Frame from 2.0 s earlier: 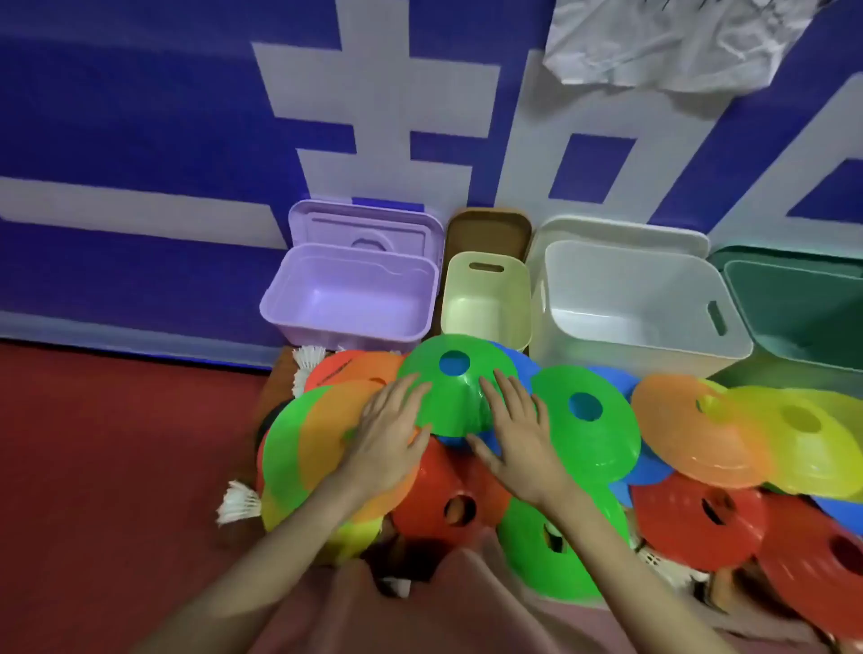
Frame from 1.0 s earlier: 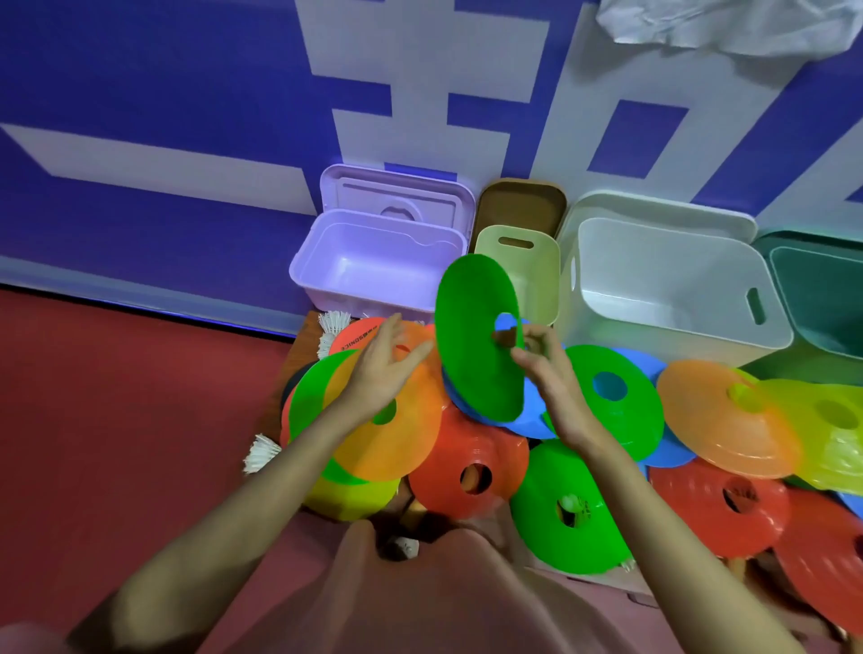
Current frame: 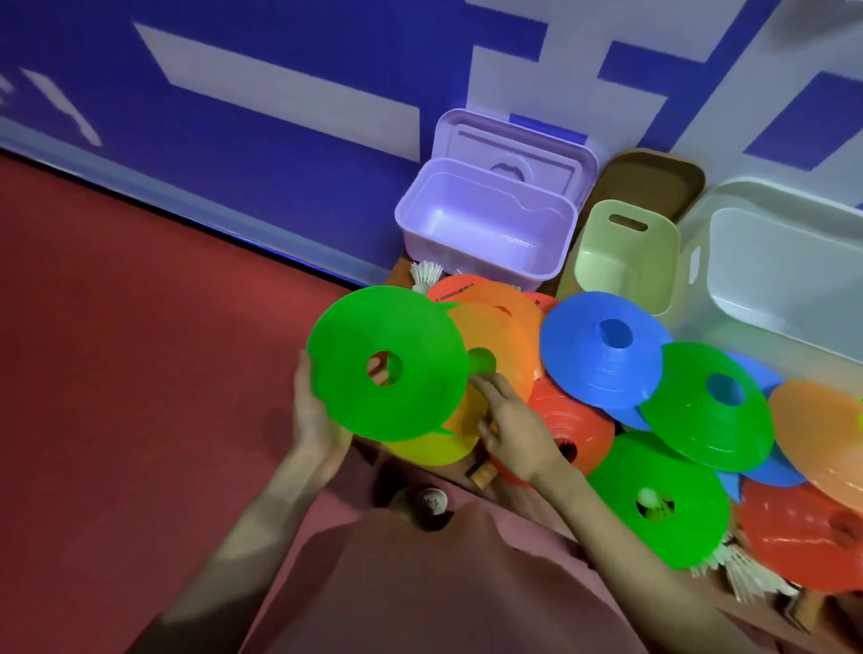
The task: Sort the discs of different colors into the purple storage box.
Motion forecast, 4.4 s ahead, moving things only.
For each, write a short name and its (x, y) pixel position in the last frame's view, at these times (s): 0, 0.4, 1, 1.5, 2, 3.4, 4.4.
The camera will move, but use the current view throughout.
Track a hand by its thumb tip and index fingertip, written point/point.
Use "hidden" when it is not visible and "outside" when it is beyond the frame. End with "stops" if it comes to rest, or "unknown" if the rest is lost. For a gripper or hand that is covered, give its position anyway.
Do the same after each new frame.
green disc cone: (387, 364) (358, 353) (395, 354) hidden hidden hidden hidden
orange disc cone: (488, 359) (498, 354) (521, 362) (458, 421) (359, 364) hidden hidden
green disc cone: (462, 341) (462, 341) (462, 341) (462, 341) (462, 341) (338, 340) (280, 326)
yellow disc cone: (434, 448) (434, 448) (434, 448) (434, 448) (434, 448) (434, 448) (429, 407)
left hand: (314, 351)/(360, 340) (282, 347)/(331, 334) (340, 336)/(384, 331) (378, 387)/(423, 389) (274, 354)/(330, 349) (305, 314)/(348, 326) (261, 319)/(291, 319)
right hand: (483, 418)/(468, 372) (458, 427)/(494, 337) (590, 357)/(552, 353) (535, 410)/(542, 412) (482, 383)/(507, 375) (413, 371)/(435, 350) (367, 434)/(421, 382)

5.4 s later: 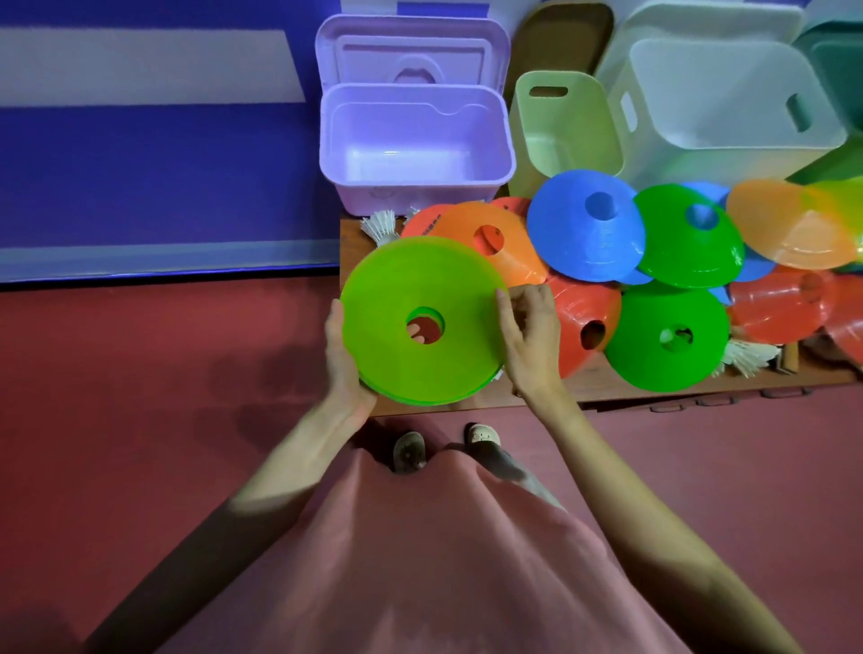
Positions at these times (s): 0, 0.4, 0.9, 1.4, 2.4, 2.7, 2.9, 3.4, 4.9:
yellow disc cone: (423, 321) (451, 299) (483, 261) (472, 249) hidden hidden hidden hidden hidden
blue disc cone: (587, 225) (587, 225) (604, 203) (570, 214) (564, 235) (536, 221) (507, 213) hidden hidden
green disc cone: (688, 235) (688, 235) (688, 235) (688, 235) (685, 234) (683, 185) (661, 179) (494, 221) (419, 157)
left hand: (340, 302)/(390, 299) (370, 280)/(420, 279) (407, 254)/(464, 245) (452, 222)/(482, 217) (520, 203)/(548, 201) (493, 197)/(525, 187) (461, 193)/(486, 182) (428, 192)/(458, 189) (379, 156)/(365, 152)
right hand: (502, 291)/(501, 305) (568, 271)/(590, 233) (563, 256)/(613, 184) (657, 172)/(639, 194) (659, 251)/(680, 207) (676, 206)/(721, 162) (731, 159)/(701, 137) (573, 180)/(563, 176) (467, 150)/(472, 136)

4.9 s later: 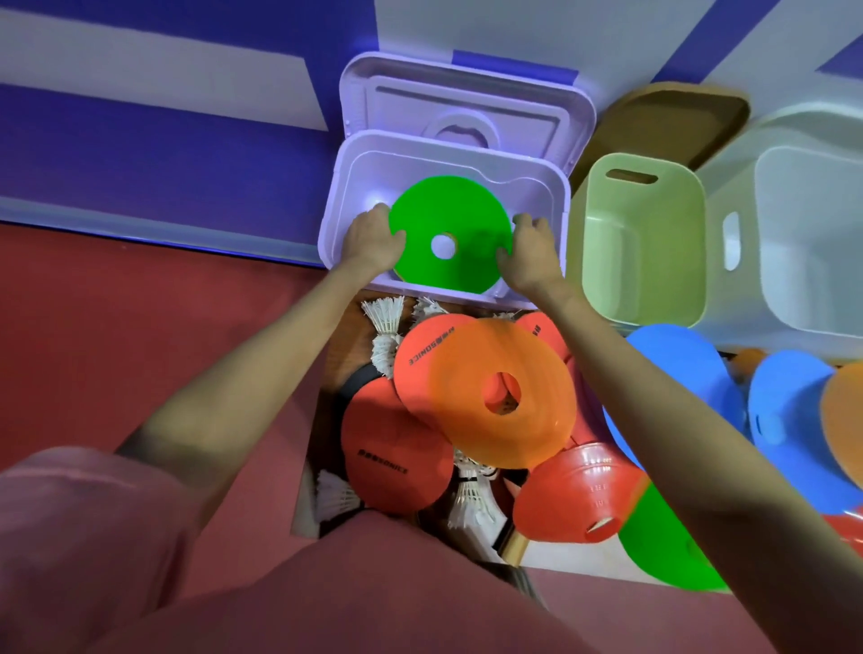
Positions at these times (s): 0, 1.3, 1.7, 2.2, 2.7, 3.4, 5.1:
orange disc cone: (502, 391) (524, 392) (494, 388) hidden hidden hidden hidden
blue disc cone: (677, 380) (663, 394) (666, 397) (538, 414) (507, 421) (472, 424) hidden
red disc cone: (580, 494) (580, 494) (580, 494) (580, 494) (580, 494) (588, 498) (745, 495)
left hand: (398, 232)/(383, 218) (524, 484)/(510, 387) (498, 434)/(493, 395) (479, 404)/(533, 392) (472, 419)/(498, 411) (431, 418)/(459, 415) (754, 498)/(786, 517)
right hand: (507, 249)/(519, 228) (666, 484)/(705, 493) (666, 480)/(671, 481) (633, 479)/(623, 456) (633, 492)/(639, 473) (546, 525)/(625, 516) outside

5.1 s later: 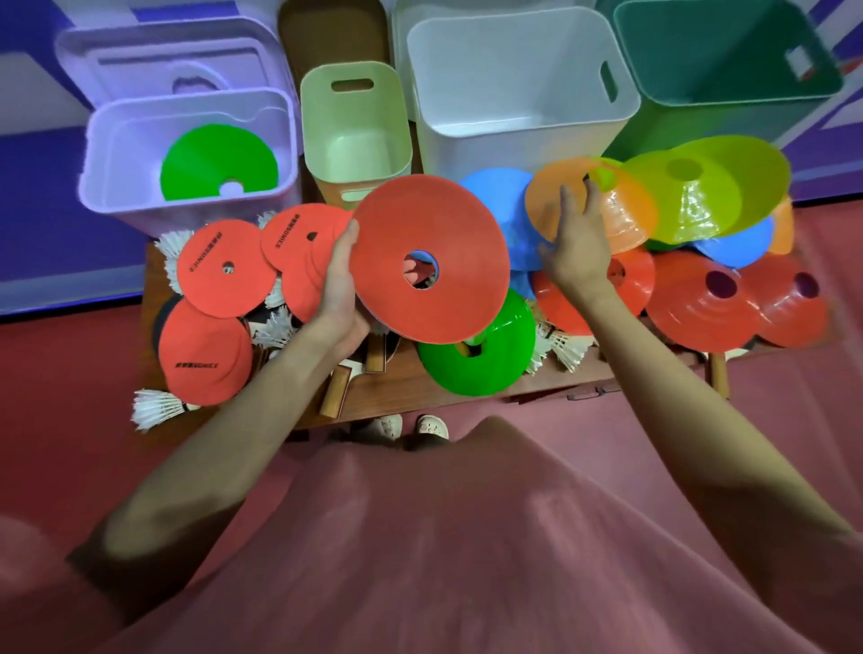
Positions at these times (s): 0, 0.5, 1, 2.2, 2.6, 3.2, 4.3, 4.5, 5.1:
red disc cone: (427, 259) (403, 243) (382, 228) hidden hidden hidden hidden hidden hidden
orange disc cone: (591, 205) (558, 186) (516, 161) hidden hidden hidden hidden hidden hidden
blue disc cone: (502, 213) (502, 213) (502, 213) (519, 218) (512, 224) (409, 270) (354, 286) (355, 274) (345, 266)
green disc cone: (477, 345) (477, 345) (477, 345) (477, 345) (477, 345) (477, 345) (481, 328) (488, 294) (440, 273)

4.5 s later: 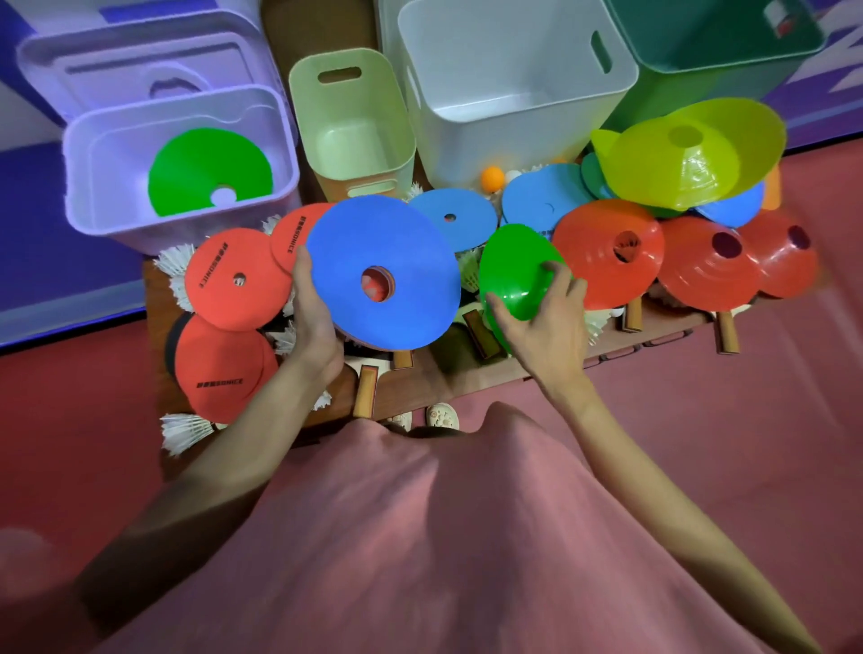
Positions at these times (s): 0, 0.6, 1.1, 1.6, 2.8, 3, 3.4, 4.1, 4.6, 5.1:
green disc cone: (519, 279) (485, 261) (504, 271) (511, 269) hidden hidden hidden hidden hidden hidden
red disc cone: (610, 252) (610, 252) (610, 252) (606, 253) (329, 262) (300, 249) (197, 148) (210, 180) (208, 172) (208, 172)
left hand: (310, 246)/(348, 240) (354, 241)/(393, 240) (414, 238)/(453, 249) (417, 236)/(455, 246) (222, 256)/(266, 255) (184, 236)/(231, 236) (121, 165)/(125, 177) (144, 178)/(135, 182) (323, 157)/(322, 136) (585, 180)/(582, 158)
right hand: (490, 297)/(544, 266) (555, 230)/(523, 250) (576, 255)/(578, 254) (588, 263)/(618, 224) (384, 214)/(389, 216) (349, 203)/(358, 220) (246, 107)/(253, 121) (247, 156)/(255, 143) (441, 165)/(445, 125) (673, 192)/(675, 157)

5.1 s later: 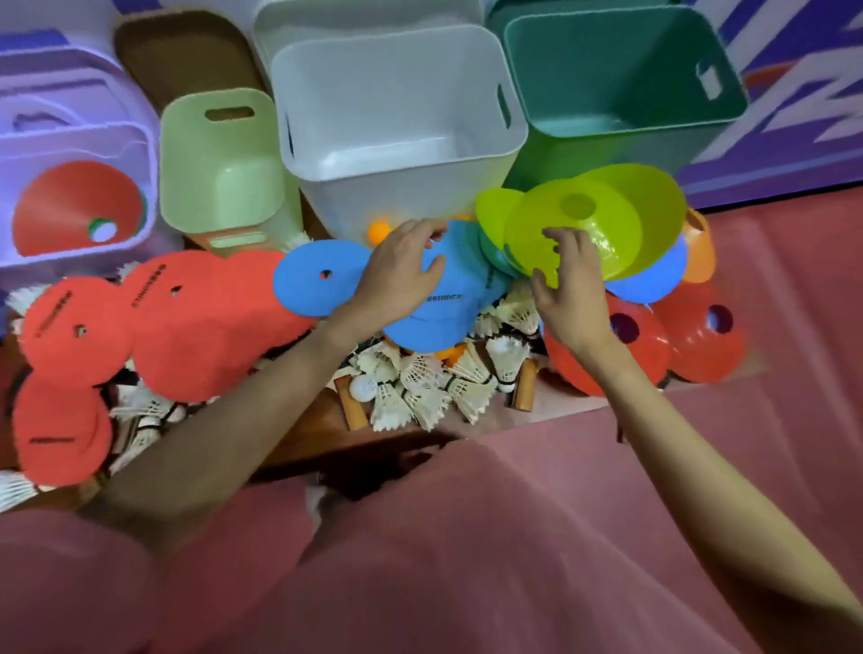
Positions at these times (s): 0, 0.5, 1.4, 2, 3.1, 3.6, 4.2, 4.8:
yellow disc cone: (572, 229) (560, 232) (544, 211) (452, 241) (438, 267) hidden hidden hidden
yellow disc cone: (495, 213) (496, 219) (445, 241) hidden hidden hidden hidden hidden
yellow disc cone: (653, 202) (653, 202) (653, 202) (653, 202) (595, 210) (505, 278) (515, 297) (487, 302)
red disc cone: (618, 344) (618, 344) (618, 344) (618, 344) (618, 344) (618, 344) (609, 341) (597, 330)
left hand: (438, 256)/(440, 230) (509, 228)/(503, 236) (424, 236)/(432, 258) (370, 236)/(397, 238) (386, 245)/(413, 242) (428, 247)/(451, 244) (439, 263)/(475, 264) (414, 267)/(435, 265)
right hand: (540, 274)/(546, 236) (580, 286)/(571, 205) (628, 199)/(593, 203) (521, 234)/(539, 225) (611, 270)/(621, 267) (551, 289)/(564, 251) (591, 348)/(612, 303) (560, 374)/(618, 314)

